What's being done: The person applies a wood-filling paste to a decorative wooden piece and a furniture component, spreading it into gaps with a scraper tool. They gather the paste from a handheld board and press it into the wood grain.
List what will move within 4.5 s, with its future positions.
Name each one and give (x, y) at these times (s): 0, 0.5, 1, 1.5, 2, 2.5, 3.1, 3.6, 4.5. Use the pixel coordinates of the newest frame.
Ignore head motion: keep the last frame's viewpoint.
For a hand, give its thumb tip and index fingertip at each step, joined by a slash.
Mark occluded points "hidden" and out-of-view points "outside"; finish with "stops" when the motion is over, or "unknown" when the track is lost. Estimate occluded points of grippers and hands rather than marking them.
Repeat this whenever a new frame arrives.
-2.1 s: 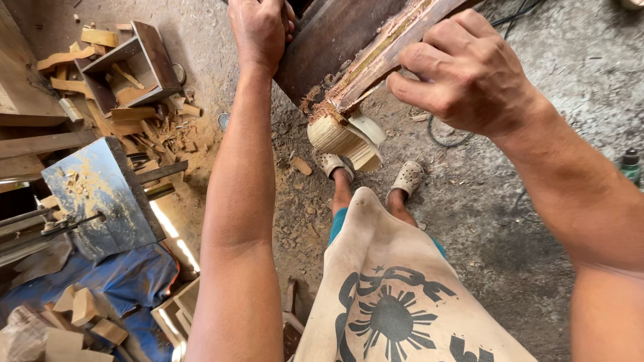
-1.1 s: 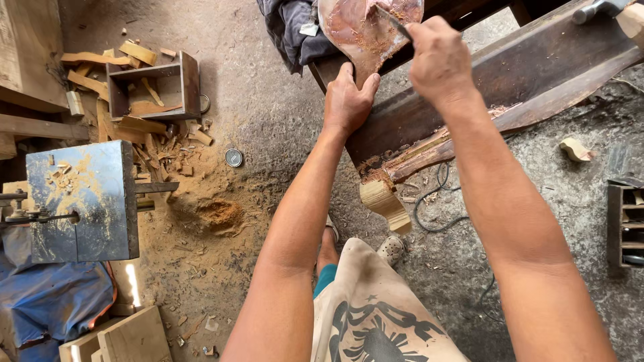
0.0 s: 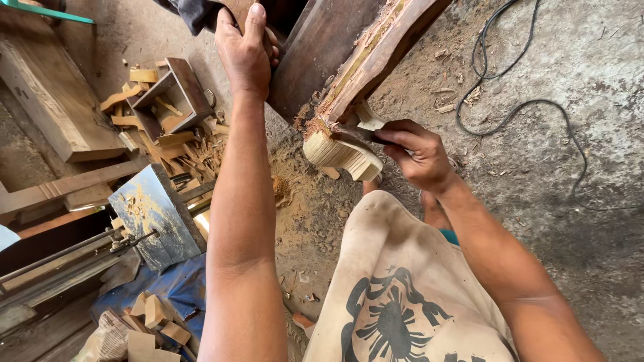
black-handled scraper knife: (362, 134) (360, 126) (366, 138) (360, 136) (356, 138) (354, 138) (362, 138) (371, 134) (376, 119)
right hand: (388, 148)/(377, 136) (380, 133)/(378, 126) (377, 147)/(371, 135) (394, 146)/(377, 140) (388, 153)/(376, 140) (391, 150)/(372, 143) (409, 146)/(388, 135) (398, 148)/(390, 137) (385, 128)/(387, 121)

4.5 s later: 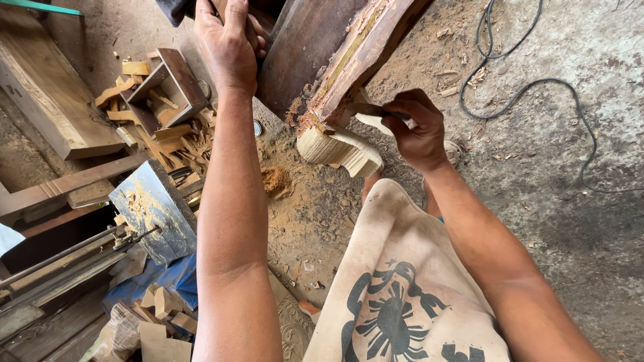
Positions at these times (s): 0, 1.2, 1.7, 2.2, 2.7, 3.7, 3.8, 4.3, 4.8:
black-handled scraper knife: (372, 111) (354, 127) (372, 126) (359, 119) (375, 135) (343, 133) (354, 127) (343, 140) (340, 146)
left hand: outside outside outside/(235, 5) outside/(234, 3) outside outside/(257, 25) stops
right hand: (382, 119)/(384, 112) (373, 138)/(368, 125) (383, 136)/(376, 132) (386, 132)/(377, 121) (402, 149)/(391, 135) (377, 150)/(371, 133) (380, 147)/(372, 132) (377, 168)/(354, 149) (389, 164)/(361, 144)

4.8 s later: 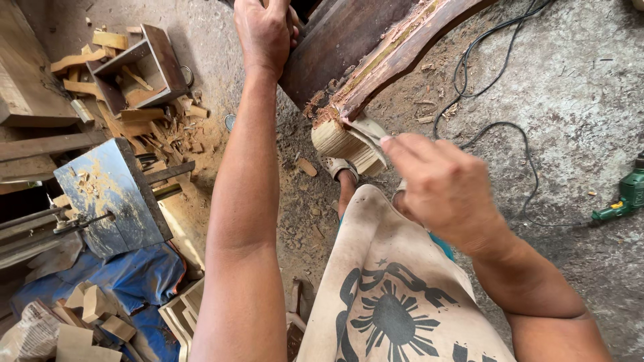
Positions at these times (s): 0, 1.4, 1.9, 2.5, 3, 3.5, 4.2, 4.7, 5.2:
black-handled scraper knife: (368, 137) (372, 125) (363, 128) (376, 115) (385, 111) (366, 129) (382, 121) (396, 118) (395, 113)
left hand: outside/(290, 14) outside outside outside outside outside outside outside/(283, 3) outside/(286, 1)
right hand: (412, 158)/(389, 137) (395, 135)/(392, 128) (370, 137)/(371, 123) (388, 118)/(391, 115) (391, 115)/(395, 112) (377, 138)/(375, 125) (407, 127)/(398, 120) (422, 122)/(418, 113) (413, 122)/(415, 111)

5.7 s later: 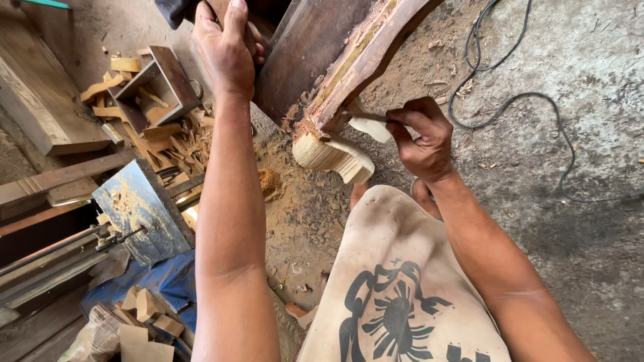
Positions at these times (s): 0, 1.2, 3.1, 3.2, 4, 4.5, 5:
round wooden paddle board with filler paste: (218, 7) (155, 88) (82, 330) (75, 333) (100, 198) (128, 49) (340, 56)
black-handled scraper knife: (373, 117) (313, 201) hidden hidden hidden hidden (323, 168)
left hand: outside/(235, 7) (208, 161)/(209, 142) (139, 320)/(145, 310) (136, 315)/(140, 305) (84, 296)/(76, 286) (170, 148)/(178, 148) (313, 176)/(320, 164)
right hand: (390, 120)/(389, 114) (320, 230)/(322, 216) outside unknown

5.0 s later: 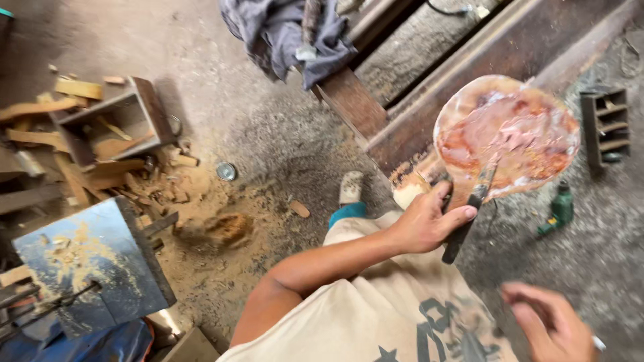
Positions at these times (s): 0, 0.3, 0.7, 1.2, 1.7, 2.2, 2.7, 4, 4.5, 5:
round wooden paddle board with filler paste: (506, 135) (548, 157) (576, 194) (558, 213) (561, 216) (539, 231) (535, 236) (574, 225) (603, 229) (599, 234)
black-handled scraper knife: (473, 206) (515, 225) (551, 255) (529, 267) (617, 273) (639, 282) (642, 267) (623, 261) outside outside
left hand: (471, 211)/(459, 203) (508, 238)/(481, 222) (515, 255)/(499, 231) (517, 266)/(496, 250) (548, 269)/(532, 266) (548, 273)/(531, 266) (554, 284)/(535, 273) (582, 296)/(548, 282) (598, 296)/(569, 278) (598, 298)/(569, 280)
right hand: (521, 301)/(519, 289) (488, 279)/(496, 273) (542, 299)/(539, 287) (530, 310)/(527, 296) (626, 303)/(620, 294) outside/(641, 301) outside outside/(643, 255) outside outside

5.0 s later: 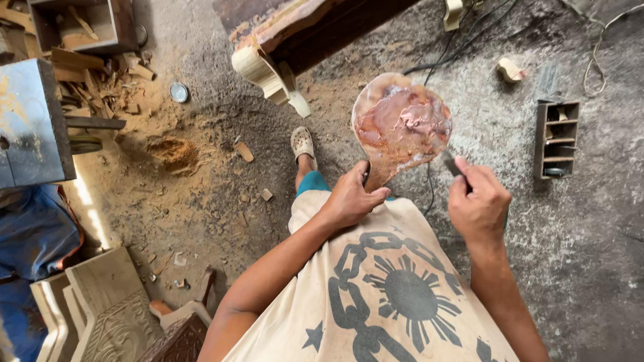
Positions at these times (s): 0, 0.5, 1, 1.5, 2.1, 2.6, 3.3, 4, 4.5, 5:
round wooden paddle board with filler paste: (401, 122) (392, 120) (346, 141) (213, 178) (124, 192) (161, 185) (208, 166) (180, 143) (132, 170) (139, 168)
black-handled scraper knife: (449, 161) (421, 156) (371, 162) (235, 187) (129, 196) (183, 147) (203, 132) (203, 128) (184, 144) (187, 148)
left hand: (389, 188)/(374, 173) (380, 193)/(362, 180) (344, 211)/(330, 195) (220, 236)/(214, 228) (131, 235)/(135, 224) (169, 202)/(170, 207) (213, 190)/(209, 192) (190, 165)/(188, 159) (150, 180)/(149, 179) (155, 180)/(155, 179)
right hand: (459, 176)/(457, 157) (437, 169)/(433, 151) (385, 181)/(381, 163) (246, 196)/(238, 184) (137, 201)/(130, 193) (193, 148)/(186, 142) (214, 133)/(207, 130) (210, 127)/(205, 125) (192, 143)/(189, 142) (192, 147)/(192, 146)

